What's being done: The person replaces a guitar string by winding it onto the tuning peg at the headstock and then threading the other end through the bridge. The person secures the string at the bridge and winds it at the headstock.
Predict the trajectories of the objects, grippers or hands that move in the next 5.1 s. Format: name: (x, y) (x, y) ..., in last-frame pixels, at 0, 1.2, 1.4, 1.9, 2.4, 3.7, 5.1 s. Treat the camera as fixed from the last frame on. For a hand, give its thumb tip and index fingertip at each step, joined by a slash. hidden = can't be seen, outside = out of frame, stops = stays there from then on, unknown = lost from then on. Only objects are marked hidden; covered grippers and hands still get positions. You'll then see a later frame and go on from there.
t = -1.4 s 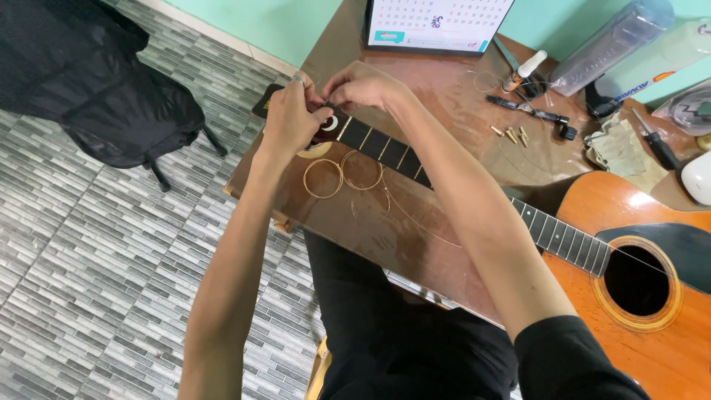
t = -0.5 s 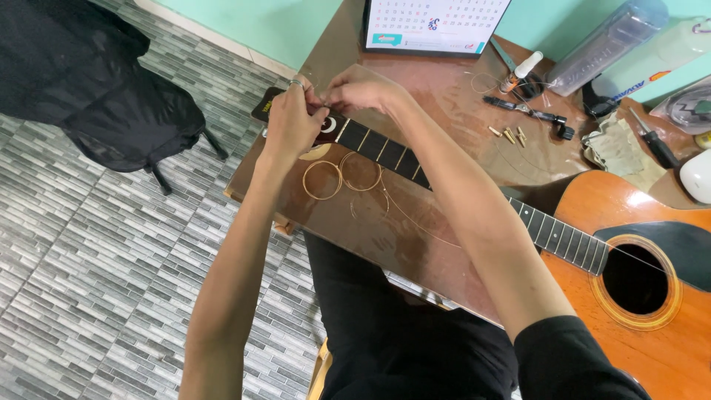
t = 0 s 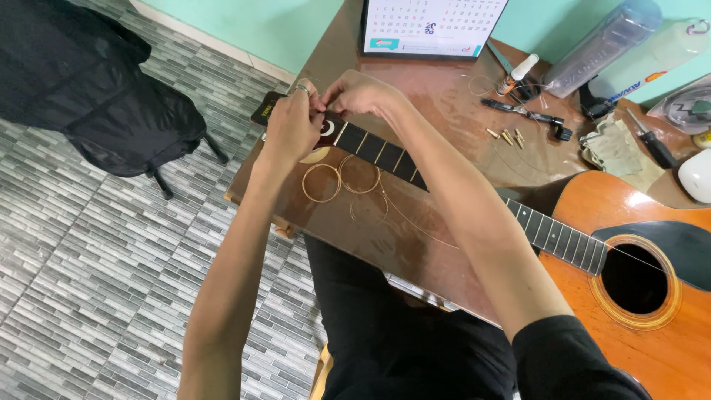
thin steel guitar string: (322, 108) (328, 105) (334, 94) (327, 89) (324, 91) (322, 96) (320, 96)
left hand: (316, 113)/(312, 108) (339, 114)/(318, 111) (333, 96)/(313, 112) (333, 104)/(331, 97) (330, 100)/(331, 88) (319, 102)/(324, 96) (273, 96)/(274, 87)
right hand: (334, 110)/(322, 110) (314, 104)/(332, 108) (340, 73)/(350, 93) (325, 94)/(320, 84) (320, 101)/(326, 85) (327, 97)/(319, 91) (329, 89)/(330, 95)

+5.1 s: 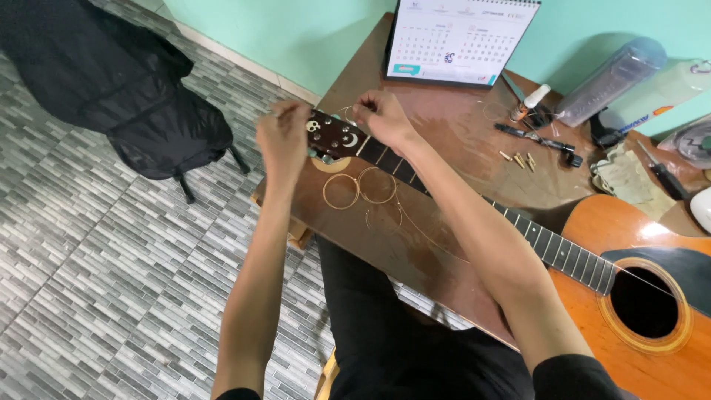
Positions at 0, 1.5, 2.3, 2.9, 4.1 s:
left hand: (306, 109)/(307, 102) (341, 99)/(342, 97) (353, 115)/(347, 104) (352, 114)/(346, 103) (309, 109)/(293, 104)

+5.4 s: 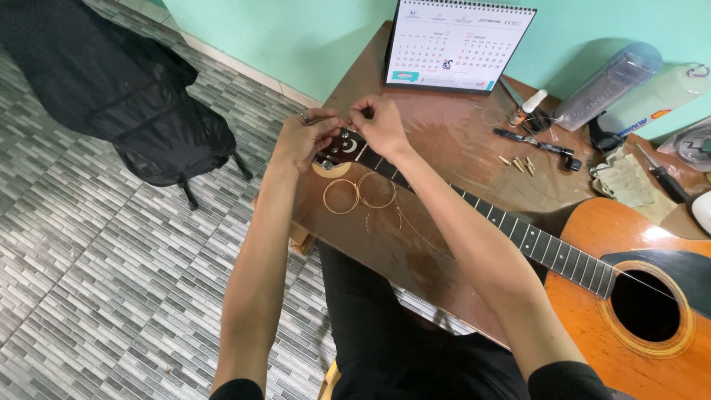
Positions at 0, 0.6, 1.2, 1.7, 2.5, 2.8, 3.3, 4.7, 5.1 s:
left hand: (339, 121)/(337, 113) (329, 111)/(331, 110) (346, 121)/(343, 113) (343, 119)/(342, 114) (338, 110)/(338, 107) (342, 111)/(341, 107) (348, 118)/(347, 110) (326, 114)/(328, 112) (337, 114)/(338, 109)

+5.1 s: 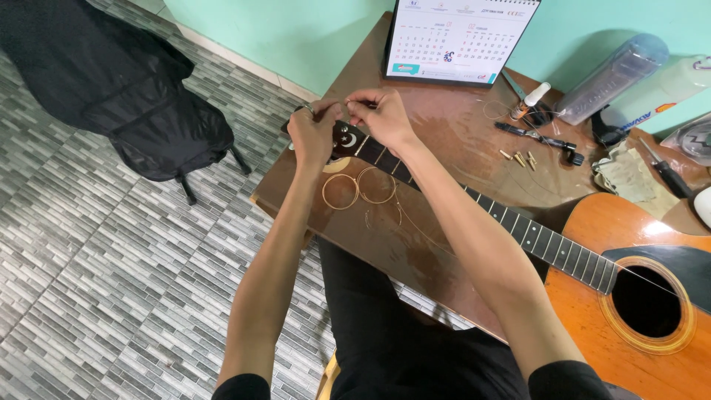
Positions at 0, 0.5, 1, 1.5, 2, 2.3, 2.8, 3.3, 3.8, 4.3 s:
thin steel guitar string: (344, 106) (349, 110) (351, 110) (349, 106) (347, 109) (347, 110) (355, 116) stops
left hand: (337, 108)/(338, 103) (351, 116)/(351, 110) (348, 118)/(344, 110) (348, 113)/(349, 103) (347, 115)/(336, 109) (346, 116)/(337, 117) (343, 116)/(338, 115) (344, 117)/(339, 115) (347, 117)/(347, 112) (353, 124)/(354, 118)
right hand: (347, 105)/(345, 102) (354, 101)/(348, 96) (355, 104)/(350, 100) (353, 106)/(347, 102) (351, 106)/(347, 101) (349, 107)/(346, 104) (369, 120)/(364, 120) (365, 118)/(360, 114) (360, 115)/(360, 115) (354, 119)/(352, 117)

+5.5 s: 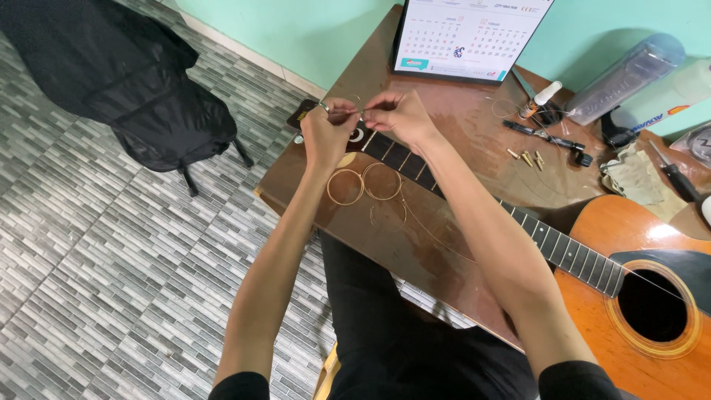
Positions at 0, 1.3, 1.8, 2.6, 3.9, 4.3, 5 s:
thin steel guitar string: (362, 112) (350, 109) (350, 107) stops
left hand: (358, 118)/(355, 109) (347, 115)/(349, 109) (346, 108)/(351, 101) (347, 112)/(346, 106) (348, 101)/(348, 99) (347, 110)/(350, 106) (346, 97)/(346, 95)
right hand: (362, 116)/(365, 109) (356, 109)/(347, 106) (352, 111)/(348, 98) (355, 107)/(354, 103) (355, 107)/(351, 105) (355, 105)/(350, 101) (359, 100)/(355, 98)

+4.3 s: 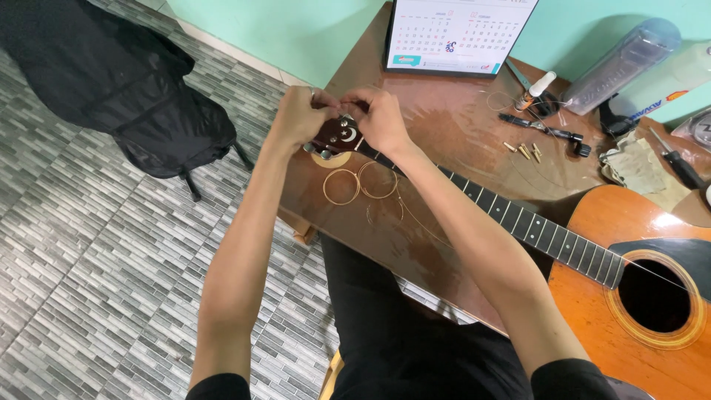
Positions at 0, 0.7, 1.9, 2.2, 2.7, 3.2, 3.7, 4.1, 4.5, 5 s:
thin steel guitar string: (341, 106) (344, 102) (370, 127) (388, 143) stops
coiled thin silver guitar string: (384, 210) (384, 210) (384, 210) (384, 210) (384, 210) (384, 210) (384, 210) (386, 226) (389, 253) (447, 292)
left hand: (337, 110)/(340, 106) (335, 97)/(335, 95) (332, 122)/(346, 109) (432, 177)/(426, 146) (502, 216)/(491, 186) (504, 299)/(513, 295) (395, 249)/(400, 243) (355, 238)/(365, 229) (369, 248)/(376, 240) (490, 331)/(490, 319)
right hand: (345, 105)/(340, 100) (349, 99)/(345, 97) (384, 139)/(385, 133) (468, 203)/(478, 182) (672, 315)/outside (645, 295)/(671, 286) (425, 256)/(430, 245) (374, 260)/(386, 238) (400, 277)/(391, 269) (503, 328)/(503, 317)

